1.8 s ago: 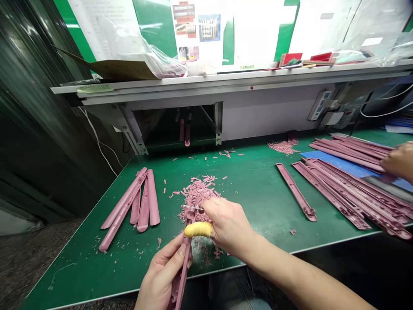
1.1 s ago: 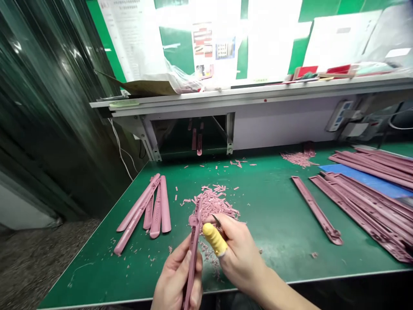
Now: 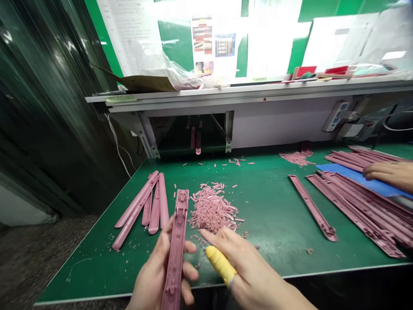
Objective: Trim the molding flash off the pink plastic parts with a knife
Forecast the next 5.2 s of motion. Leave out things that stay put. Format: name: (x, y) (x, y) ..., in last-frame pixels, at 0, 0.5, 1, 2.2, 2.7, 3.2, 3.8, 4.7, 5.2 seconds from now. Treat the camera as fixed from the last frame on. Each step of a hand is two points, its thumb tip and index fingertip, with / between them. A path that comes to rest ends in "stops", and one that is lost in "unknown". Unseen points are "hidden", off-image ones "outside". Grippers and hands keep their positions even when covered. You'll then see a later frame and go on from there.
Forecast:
red-handled trimming knife: (205, 260) (199, 291) outside (219, 270) (217, 254) (243, 238) (206, 279) (204, 277) (202, 276)
long pink plastic shell: (176, 251) (152, 233) (131, 229) (144, 245) (173, 257) (200, 267) (182, 243) (174, 243) (192, 235)
left hand: (175, 230)/(180, 216) (169, 281)/(165, 234) (108, 207)/(120, 189) (158, 263)/(190, 255) unknown
right hand: (219, 253)/(202, 242) (200, 300)/(194, 305) outside/(191, 288) (211, 269)/(222, 278) (210, 252)/(219, 258) (230, 226)/(229, 242) outside/(200, 302) unknown

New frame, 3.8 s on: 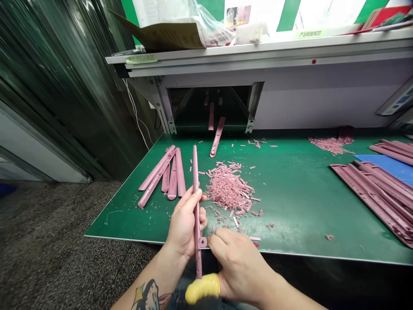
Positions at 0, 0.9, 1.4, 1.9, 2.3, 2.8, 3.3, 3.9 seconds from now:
red-handled trimming knife: (223, 244) (220, 242) (219, 241) (241, 151) (203, 136) (202, 135) (221, 128) (222, 157)
long pink plastic shell: (197, 213) (189, 210) (205, 206) (249, 182) (282, 165) stops
long pink plastic shell: (217, 137) (217, 137) (217, 137) (217, 137) (200, 139) (187, 168) stops
long pink plastic shell: (211, 116) (211, 116) (211, 116) (211, 116) (211, 116) (211, 116) (207, 126) (206, 176)
left hand: (202, 191)/(201, 187) (192, 188)/(196, 181) (218, 193)/(211, 181) unknown

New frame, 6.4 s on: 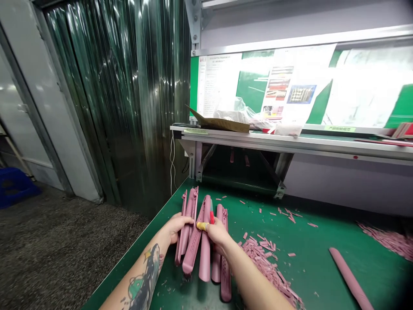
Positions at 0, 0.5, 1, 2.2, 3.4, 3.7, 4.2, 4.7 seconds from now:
red-handled trimming knife: (212, 218) (256, 225) (226, 226) outside outside outside outside outside
long pink plastic shell: (226, 257) (254, 254) (227, 260) outside hidden outside outside outside
bunch of pink plastic shells: (197, 234) (235, 246) (206, 250) (223, 273) stops
left hand: (196, 215)/(195, 213) (238, 219)/(238, 219) (215, 224)/(214, 221) outside outside outside outside (235, 265)/(239, 273)
right hand: (199, 219)/(199, 218) (239, 224)/(236, 224) (218, 229)/(218, 228) outside outside outside outside unknown

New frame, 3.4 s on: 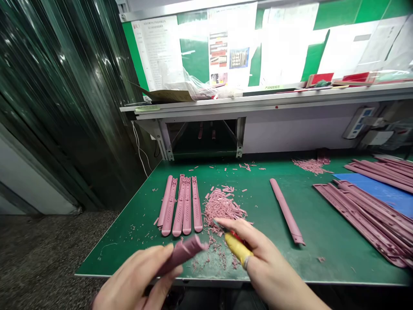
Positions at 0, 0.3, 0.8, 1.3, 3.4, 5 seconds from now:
red-handled trimming knife: (231, 232) (219, 236) (210, 231) outside hidden (236, 264)
long pink plastic shell: (177, 257) (191, 263) (192, 273) (183, 256) (183, 268) hidden
left hand: (166, 266)/(170, 244) (191, 230)/(196, 233) (198, 234)/(201, 232) (181, 196)/(189, 202) (186, 202)/(190, 202) unknown
right hand: (225, 249)/(214, 227) (220, 246)/(211, 246) (198, 248)/(217, 243) outside/(200, 297) outside (239, 271)/(224, 263)

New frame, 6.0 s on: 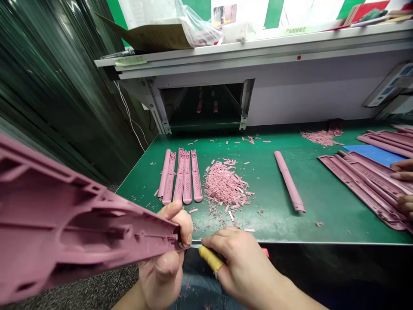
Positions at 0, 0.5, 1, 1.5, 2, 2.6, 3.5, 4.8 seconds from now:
red-handled trimming knife: (208, 246) (216, 225) (244, 225) (224, 230) (227, 225) (229, 227) (210, 252) hidden
long pink plastic shell: (97, 231) (123, 171) (174, 223) (162, 195) (183, 238) (166, 197) (174, 227) (186, 214)
left hand: (157, 264)/(175, 204) (135, 192)/(157, 171) (192, 233)/(210, 217) (180, 226)/(215, 219) (192, 250)/(206, 220) (179, 224)/(204, 218) (177, 202)/(180, 202) (190, 189)/(190, 184)
right hand: (207, 252)/(201, 255) (210, 238)/(204, 234) (227, 231)/(225, 234) (213, 233)/(228, 238) (221, 227)/(227, 230) (219, 246)/(225, 227) (205, 269)/(208, 255) unknown

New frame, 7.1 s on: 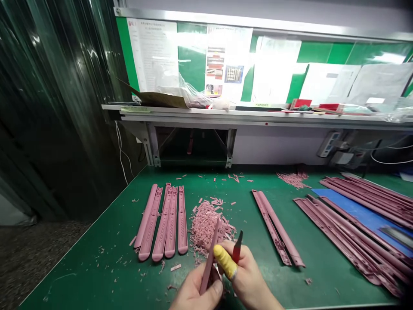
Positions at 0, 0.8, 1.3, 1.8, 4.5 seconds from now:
red-handled trimming knife: (237, 250) (223, 259) (230, 266) (234, 268) (209, 256)
long pink plastic shell: (209, 263) (188, 289) (184, 294) (180, 299) hidden
left hand: (225, 277)/(228, 271) (194, 294)/(199, 287) unknown
right hand: (212, 251)/(218, 271) (225, 264)/(215, 256) (231, 276)/(225, 271) (227, 285)/(217, 270) (197, 264)/(212, 270)

